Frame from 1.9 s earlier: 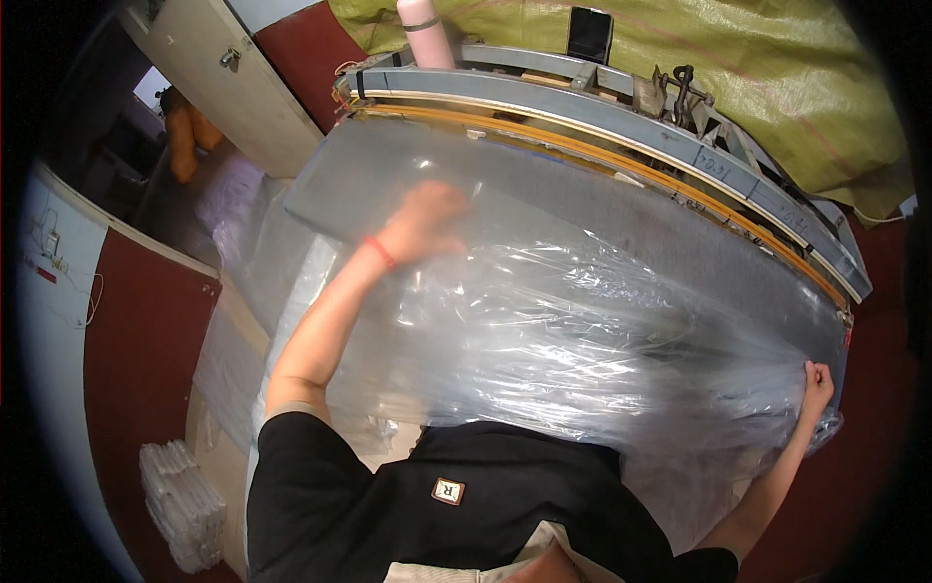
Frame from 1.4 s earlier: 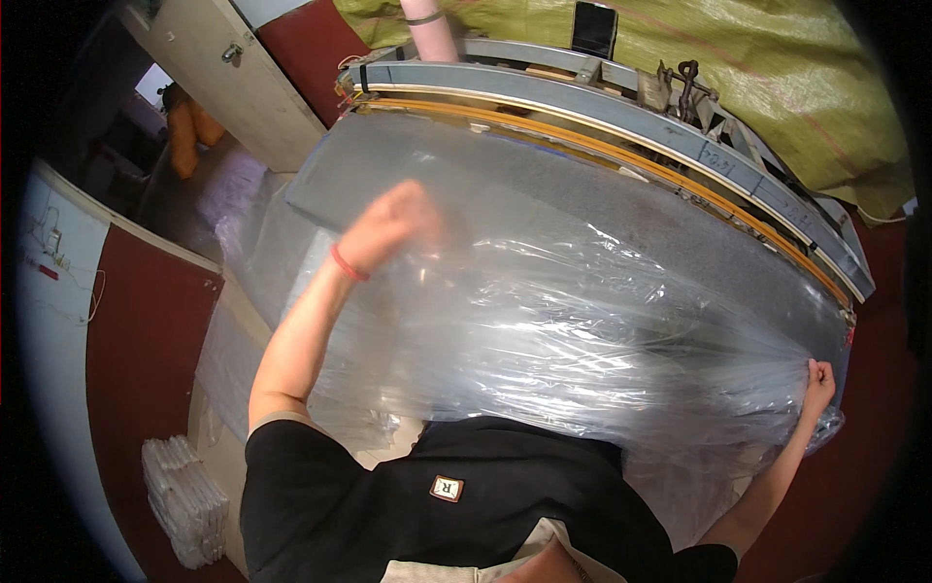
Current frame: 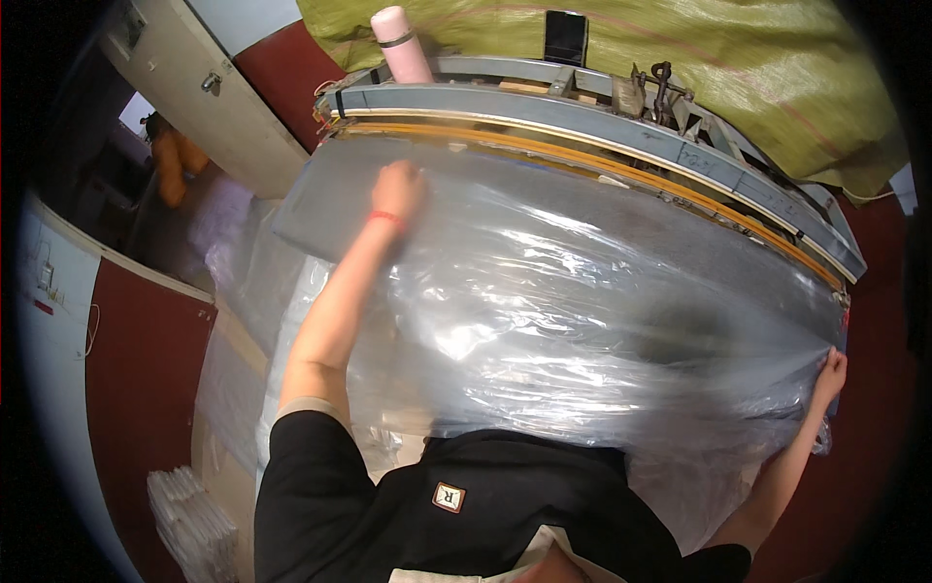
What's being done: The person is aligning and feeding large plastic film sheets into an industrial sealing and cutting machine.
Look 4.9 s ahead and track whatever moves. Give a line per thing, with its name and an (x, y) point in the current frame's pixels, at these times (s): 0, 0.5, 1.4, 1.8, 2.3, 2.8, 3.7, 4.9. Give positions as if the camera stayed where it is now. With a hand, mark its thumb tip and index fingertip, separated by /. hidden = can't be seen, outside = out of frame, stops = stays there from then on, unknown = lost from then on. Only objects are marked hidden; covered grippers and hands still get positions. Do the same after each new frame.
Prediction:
large clear plastic film sheet: (546, 313) (589, 291) (597, 311) (614, 329) (578, 312) (584, 359) (590, 359) (613, 318)
left hand: (416, 170)/(409, 168) (379, 127)/(380, 133) (330, 171)/(330, 167) (520, 418)/(529, 405) (294, 172)/(289, 150) (685, 191)/(678, 183) (416, 425)/(429, 431) (361, 146)/(347, 145)
right hand: (832, 348)/(830, 355) (812, 260)/(813, 266) (846, 371)/(854, 380) (835, 396)/(836, 391) (787, 176)/(753, 166) (771, 182)/(740, 166) (842, 387)/(835, 380) (840, 356)/(839, 358)

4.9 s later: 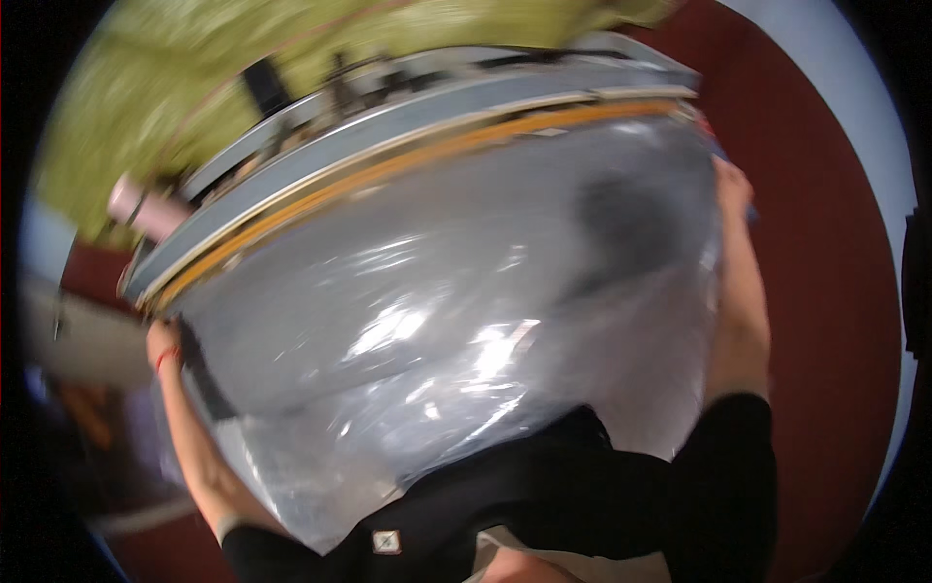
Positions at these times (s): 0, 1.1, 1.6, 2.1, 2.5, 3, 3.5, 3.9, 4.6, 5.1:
large clear plastic film sheet: (451, 313) (545, 294) (559, 301) (429, 421) (374, 381) (430, 338) (421, 365) (450, 304) (449, 281) (363, 351)
left hand: (176, 315)/(168, 321) (663, 341)/(654, 303) (658, 396)/(671, 389) (168, 545)/(151, 527) (98, 426)/(76, 407) (260, 377)/(248, 361) (248, 330)/(240, 326) (190, 292)/(195, 292) (182, 286)/(184, 289) (171, 362)/(168, 359)
right hand: (720, 162)/(720, 162) (709, 173)/(702, 168) (703, 161)/(702, 166) (714, 156)/(715, 161) (718, 156)/(720, 163) (713, 155)/(713, 165) (758, 163)/(750, 161) (681, 114)/(682, 114) (670, 103)/(669, 104) (382, 140)/(389, 119)

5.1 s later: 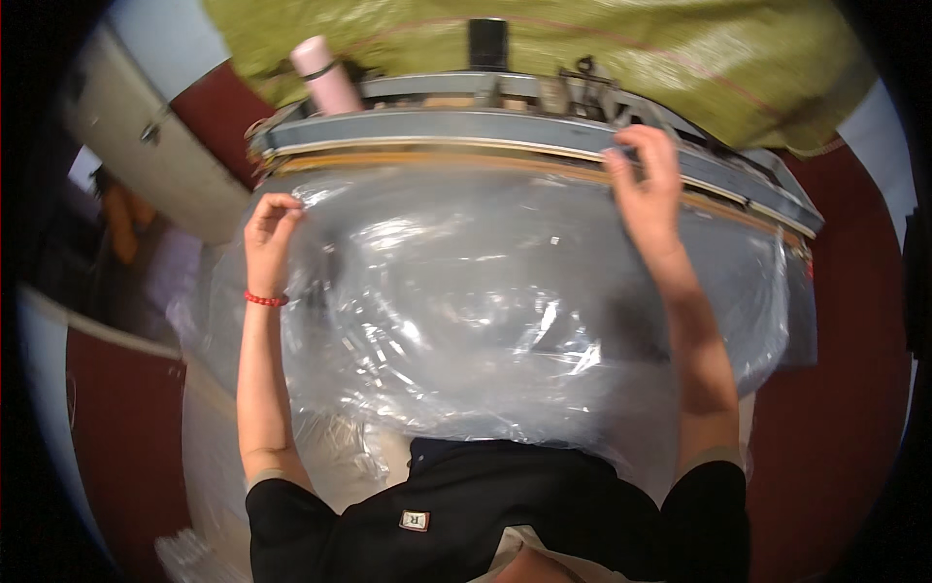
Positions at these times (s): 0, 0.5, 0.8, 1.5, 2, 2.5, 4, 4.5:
large clear plastic film sheet: (488, 306) (492, 345) (519, 374) (545, 344) (602, 370) (621, 362) (507, 350) (537, 333)
left hand: (297, 213)/(296, 209) (343, 369)/(351, 365) (284, 360)/(292, 360) (272, 209)/(257, 200) (631, 303)/(633, 295) (627, 439)/(653, 424) (373, 250)/(360, 251) (344, 206)/(343, 206)
right hand: (612, 154)/(625, 142) (620, 197)/(624, 202) (822, 341)/(824, 348) (813, 326)/(816, 331) (819, 336)/(818, 339) (815, 325)/(814, 327) (832, 328)/(831, 330) (845, 322)/(837, 321)

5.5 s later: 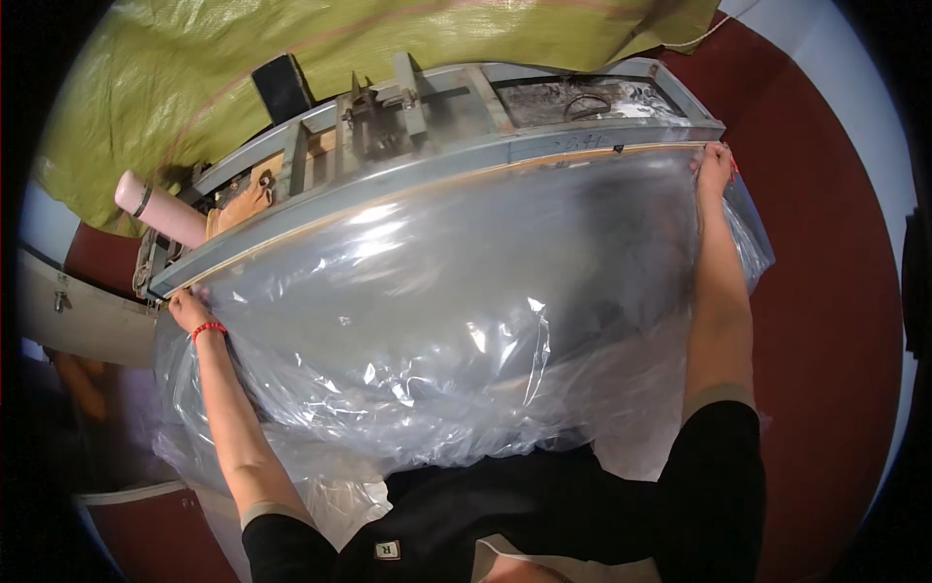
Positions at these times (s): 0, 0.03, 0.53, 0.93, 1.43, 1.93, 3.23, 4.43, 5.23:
large clear plastic film sheet: (459, 313) (456, 315) (411, 368) (376, 427) (438, 413) (447, 417) (520, 349) (429, 390) (405, 361)
left hand: (184, 283)/(188, 284) (183, 284)/(187, 285) (210, 344)/(212, 340) (217, 422)/(211, 408) (251, 471)/(255, 464) (315, 484)/(310, 457) (260, 279)/(268, 287) (193, 449)/(197, 432) (259, 343)/(239, 318)
right hand: (708, 142)/(706, 145) (706, 143)/(704, 144) (774, 169)/(780, 163) (284, 345)/(277, 319) (761, 210)/(761, 212) (798, 243)/(797, 248) (744, 220)/(749, 226) (750, 223)/(756, 227) (753, 215)/(759, 221)

